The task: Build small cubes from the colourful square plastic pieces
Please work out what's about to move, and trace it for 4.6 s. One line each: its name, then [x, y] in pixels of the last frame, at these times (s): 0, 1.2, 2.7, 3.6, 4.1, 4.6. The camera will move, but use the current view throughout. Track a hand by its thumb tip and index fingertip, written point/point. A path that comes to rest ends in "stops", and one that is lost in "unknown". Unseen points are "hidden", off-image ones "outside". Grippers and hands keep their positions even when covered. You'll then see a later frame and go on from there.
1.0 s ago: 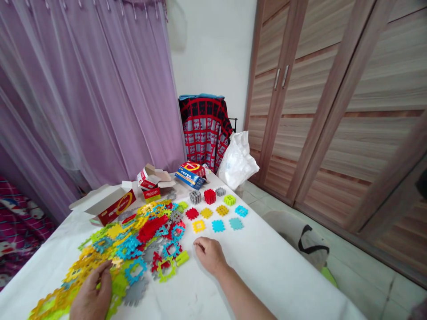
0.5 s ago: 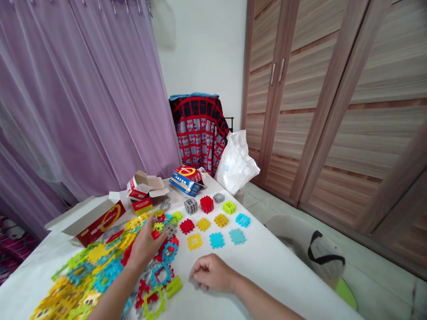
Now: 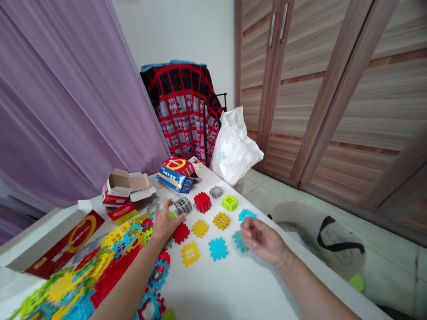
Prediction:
right hand: [253, 224]/[247, 229] [263, 207]/[260, 207] [260, 208]/[257, 207] stops

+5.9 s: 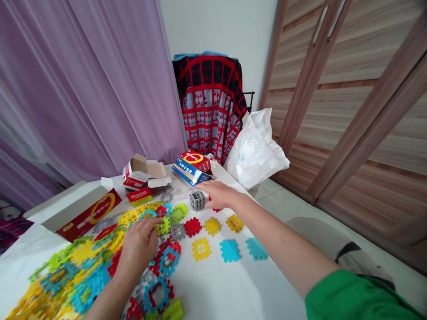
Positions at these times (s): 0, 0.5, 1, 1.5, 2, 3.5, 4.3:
left hand: [154, 228]/[162, 224] [118, 267]/[125, 252] [117, 266]/[123, 253] stops
right hand: [208, 205]/[195, 190] [200, 205]/[183, 193] [200, 204]/[183, 192] [201, 204]/[184, 193] [200, 207]/[184, 194] [200, 196]/[189, 180] unknown

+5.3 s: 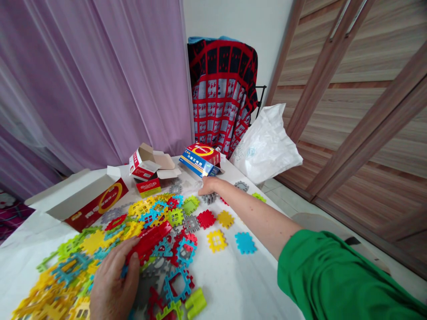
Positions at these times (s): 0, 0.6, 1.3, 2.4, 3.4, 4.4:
left hand: [136, 256]/[139, 241] [156, 243]/[153, 227] [212, 196]/[200, 181] [212, 195]/[205, 182] stops
right hand: [200, 196]/[202, 186] [230, 207]/[228, 213] [268, 251]/[263, 262] [274, 240]/[267, 249] [273, 243]/[267, 253] [273, 245]/[266, 252]

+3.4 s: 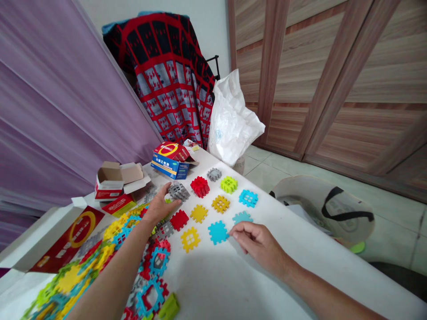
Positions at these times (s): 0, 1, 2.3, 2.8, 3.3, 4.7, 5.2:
left hand: [180, 200]/[172, 183] [180, 197]/[174, 184] [170, 195]/[166, 186] [170, 196]/[166, 187] [168, 196]/[176, 183] [170, 200]/[185, 190] [171, 199]/[185, 191]

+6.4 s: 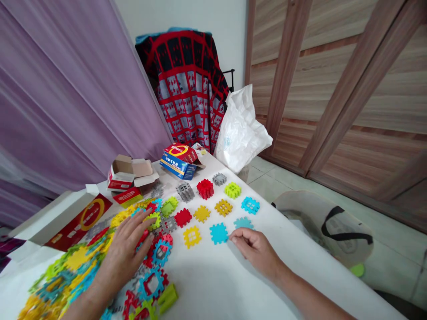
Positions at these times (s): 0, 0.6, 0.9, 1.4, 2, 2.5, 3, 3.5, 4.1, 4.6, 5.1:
solid grey square plastic piece: hidden hidden hidden outside outside outside outside outside outside [181, 283] [187, 270]
left hand: [151, 236]/[157, 219] outside outside outside outside outside outside outside outside outside outside
right hand: [230, 238]/[230, 245] [229, 243]/[231, 247] [231, 254]/[231, 257] [224, 276]/[222, 277] [205, 290]/[206, 289] [183, 286]/[189, 286] [181, 289]/[185, 293] [166, 317]/[168, 286] outside/[163, 294] [194, 290]/[190, 259] [199, 276]/[194, 251]

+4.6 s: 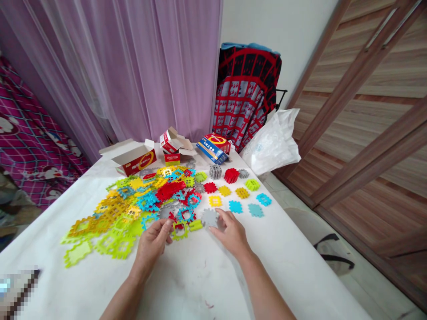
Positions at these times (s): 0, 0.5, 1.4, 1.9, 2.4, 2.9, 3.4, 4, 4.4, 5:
lime green square frame piece: [180, 231] [180, 231] [180, 231] [180, 231] [180, 231] [180, 231] [172, 229] [148, 226] [153, 235] [167, 233]
left hand: [173, 221]/[173, 227] [161, 216]/[164, 220] [162, 216]/[164, 221] [161, 217]/[163, 219] [146, 214]/[150, 217] [163, 221]/[161, 215] [174, 230]/[177, 217] [153, 216]/[159, 209] [159, 220]/[172, 209] [168, 223]/[172, 206]
right hand: [212, 229]/[213, 211] [215, 224]/[215, 209] [219, 223]/[215, 212] [221, 219]/[216, 215] [222, 218]/[217, 216] [202, 230]/[199, 225] [198, 232]/[192, 225] [201, 229]/[193, 225] [201, 230]/[193, 227] [183, 240]/[178, 247]

